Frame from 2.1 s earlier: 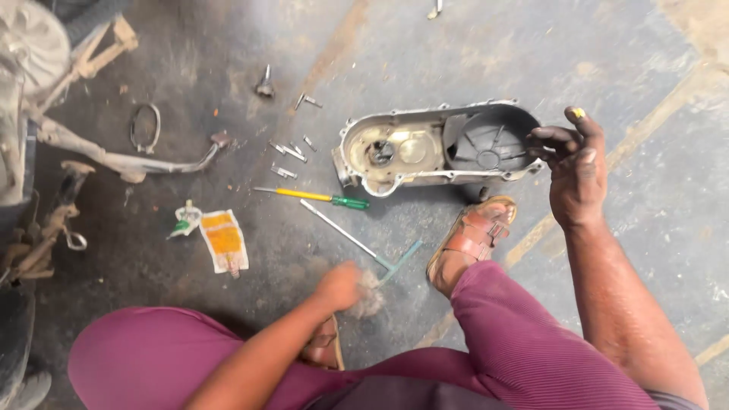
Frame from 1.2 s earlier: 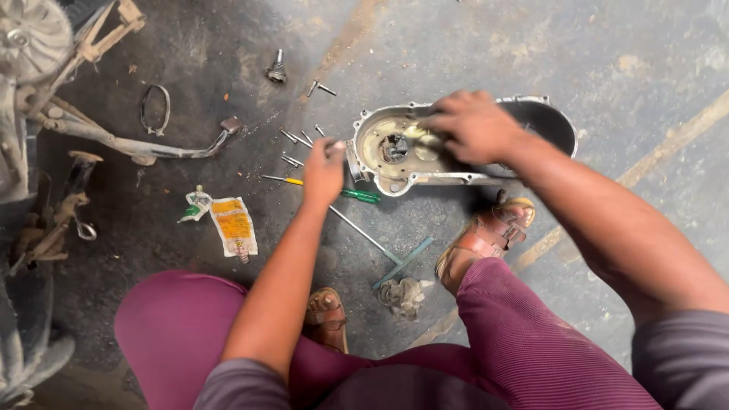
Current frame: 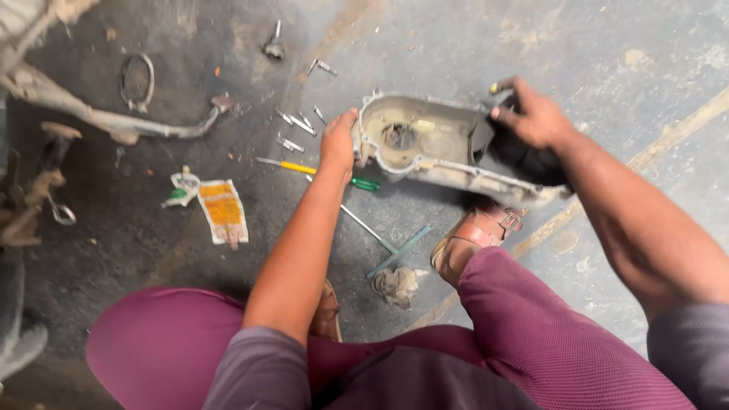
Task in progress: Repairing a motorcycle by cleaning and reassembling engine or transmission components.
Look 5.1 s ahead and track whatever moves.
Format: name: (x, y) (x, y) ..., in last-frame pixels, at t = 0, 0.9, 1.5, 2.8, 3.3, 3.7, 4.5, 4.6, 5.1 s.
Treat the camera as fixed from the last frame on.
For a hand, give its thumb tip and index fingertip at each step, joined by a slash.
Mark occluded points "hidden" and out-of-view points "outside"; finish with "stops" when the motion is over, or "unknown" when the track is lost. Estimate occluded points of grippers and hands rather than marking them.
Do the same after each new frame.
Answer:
metal transmission cover: (461, 146) (483, 149) (483, 141) (486, 147) stops
small geared metal shaft: (275, 44) (275, 44) (278, 49) (484, 127) (493, 129) (494, 132) (488, 139) stops
left hand: (352, 109)/(362, 117) (365, 94)/(367, 98) (293, 56)/(269, 41) (476, 153)/(478, 110) (484, 146)/(484, 110) (477, 148)/(483, 111) (471, 157)/(481, 128) (470, 163)/(482, 133) (476, 159)/(487, 126)
right hand: (494, 113)/(500, 91) (522, 121)/(532, 106) (525, 118)/(536, 88) (519, 176)/(507, 111) (514, 171)/(506, 120) (520, 165)/(518, 119) (515, 167)/(505, 122) (512, 168)/(501, 126) (525, 182)/(507, 135)

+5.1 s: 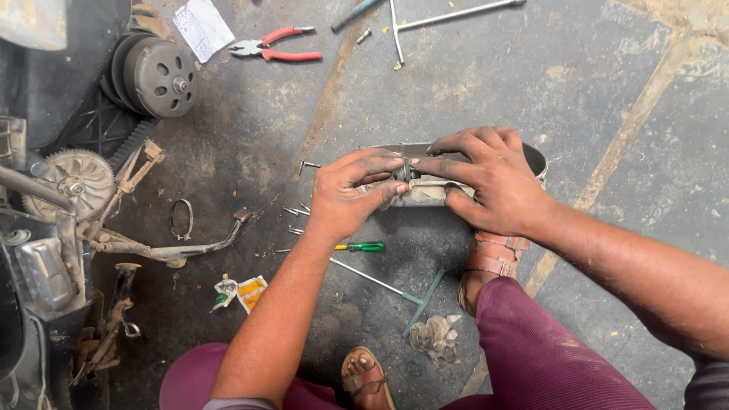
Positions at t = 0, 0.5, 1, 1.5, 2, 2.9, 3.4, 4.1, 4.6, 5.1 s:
small geared metal shaft: (404, 171) (398, 176) (275, 191) (265, 190) stops
yellow and white grease pouch: (252, 293) (252, 293) (252, 293) (260, 297) (267, 301) (370, 265) (396, 284) (396, 280) (429, 279) (426, 277)
left hand: (401, 189)/(399, 163) (402, 172)/(397, 164) (282, 180)/(278, 174) (250, 194)/(235, 193) (266, 293)/(258, 295) (359, 248)/(356, 241) (401, 261)/(395, 250) (391, 263)/(393, 258) (417, 251)/(416, 246) (406, 250)/(410, 230)
right hand: (454, 194)/(419, 164) (447, 201)/(416, 176) (453, 263)/(438, 232) (466, 263)/(451, 235) (461, 249)/(444, 228) (396, 271)/(382, 259) (410, 246)/(419, 226) (419, 255)/(412, 237) (426, 248)/(426, 239) (432, 245)/(432, 227)

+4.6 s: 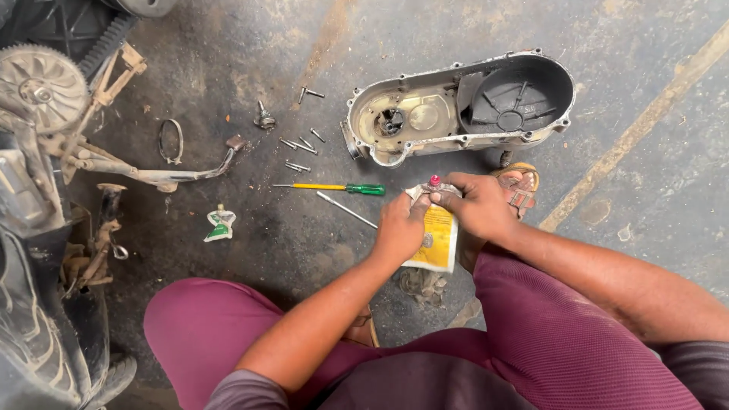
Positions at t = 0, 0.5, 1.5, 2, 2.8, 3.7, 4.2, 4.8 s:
small geared metal shaft: (264, 117) (264, 117) (264, 117) (264, 117) (264, 117) (361, 125) (384, 129) (399, 158)
yellow and white grease pouch: (434, 231) (433, 230) (421, 239) (411, 235) (271, 258) stops
left hand: (424, 199)/(423, 194) (414, 198)/(421, 177) (437, 211)/(429, 190) (421, 216)/(416, 192) (284, 136)/(260, 137) (341, 145)/(359, 123) (364, 149)/(381, 124) (370, 147)/(402, 157)
right hand: (434, 198)/(435, 189) (442, 196)/(444, 176) (450, 201)/(452, 183) (440, 208)/(437, 176) (434, 202)/(425, 173) (407, 195)/(376, 130) (414, 184)/(398, 130) (440, 160)/(419, 120)

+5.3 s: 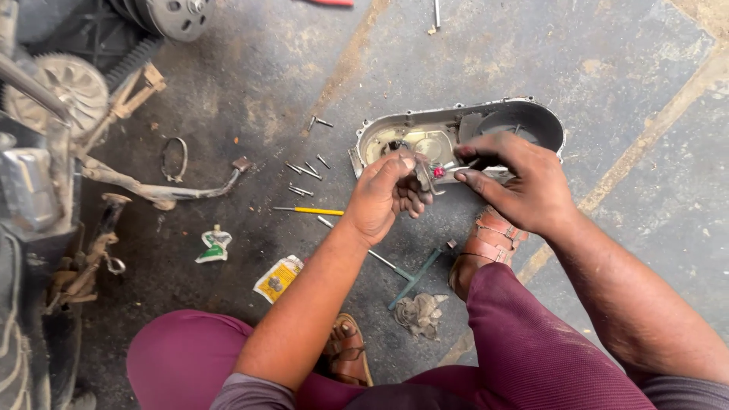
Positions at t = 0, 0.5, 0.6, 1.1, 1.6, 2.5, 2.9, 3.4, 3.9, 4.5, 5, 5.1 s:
small geared metal shaft: (426, 173) (433, 169) (433, 169) (441, 178) (437, 178) (425, 165) (425, 170) (420, 167) (426, 168) (424, 154) (441, 176) (442, 179)
left hand: (406, 162)/(423, 163) (429, 183)/(433, 150) (430, 185)/(433, 154) (430, 199)/(433, 161) (429, 183)/(425, 164) (411, 155)/(414, 166) (415, 160)/(417, 173) (409, 156)/(411, 169) (418, 158)/(420, 170) (393, 156)/(420, 156) (416, 180)/(439, 156) (416, 183)/(441, 158)
right hand: (466, 178)/(465, 148) (475, 196)/(453, 165) (476, 199)/(452, 169) (481, 199)/(460, 171) (472, 203)/(452, 176) (464, 198)/(445, 153) (463, 203)/(438, 175) (462, 199)/(441, 167) (462, 198)/(442, 165) (477, 215)/(469, 155) (474, 244)/(466, 170) (471, 239)/(468, 168)

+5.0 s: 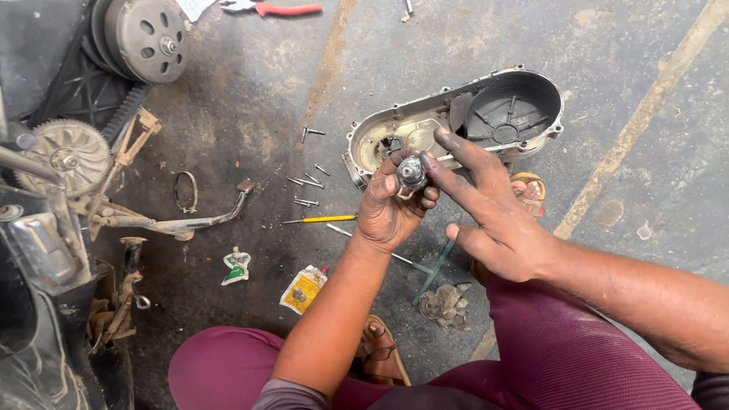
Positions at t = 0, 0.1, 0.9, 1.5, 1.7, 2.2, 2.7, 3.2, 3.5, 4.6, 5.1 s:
metal transmission cover: (453, 122) (453, 122) (453, 122) (453, 122) (453, 122) (453, 122) (453, 122) (453, 122) (453, 122) (453, 144) (455, 158)
small geared metal shaft: (411, 172) (412, 175) (407, 181) (435, 203) (453, 197) (447, 192) (444, 204) (409, 168) (367, 164) (352, 155) (376, 152)
left hand: (390, 179)/(411, 150) (390, 182)/(414, 152) (386, 190)/(403, 169) (412, 223)/(405, 186) (432, 218)/(431, 192) (438, 212)/(439, 186) (429, 219)/(431, 202) (405, 191)/(391, 164) (353, 170)/(354, 162) (335, 152)/(340, 153) (372, 145)/(367, 149)
right hand: (454, 235)/(432, 163) (452, 230)/(433, 160) (458, 196)/(426, 164) (500, 209)/(472, 177) (516, 204)/(476, 181) (491, 217)/(466, 186) (486, 215)/(460, 192) (470, 214)/(440, 186) (506, 147)/(500, 111) (496, 108)/(489, 99) (501, 127)/(494, 112)

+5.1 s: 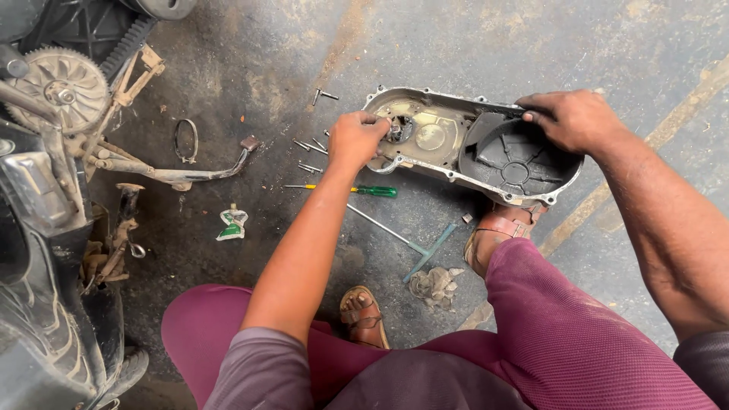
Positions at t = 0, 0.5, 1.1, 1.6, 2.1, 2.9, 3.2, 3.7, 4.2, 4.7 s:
metal transmission cover: (469, 143) (473, 144) (476, 145) (469, 145) (471, 142) (463, 161) (468, 146) (473, 136) (475, 124) (470, 136)
left hand: (386, 119)/(379, 122) (401, 115)/(384, 122) (400, 110)/(391, 107) (392, 122)/(398, 115) (388, 119)/(394, 115) (387, 130)/(393, 118) (392, 127)/(391, 115) (387, 117)/(396, 108) (396, 112)/(396, 94) (391, 132)/(400, 103)
right hand: (525, 118)/(520, 101) (527, 119)/(522, 103) (525, 121)/(522, 104) (523, 123)/(519, 105) (522, 114)/(518, 98) (517, 135)/(515, 126) (522, 117)/(520, 106) (523, 105)/(518, 91) (518, 89)/(516, 80) (522, 104)/(520, 95)

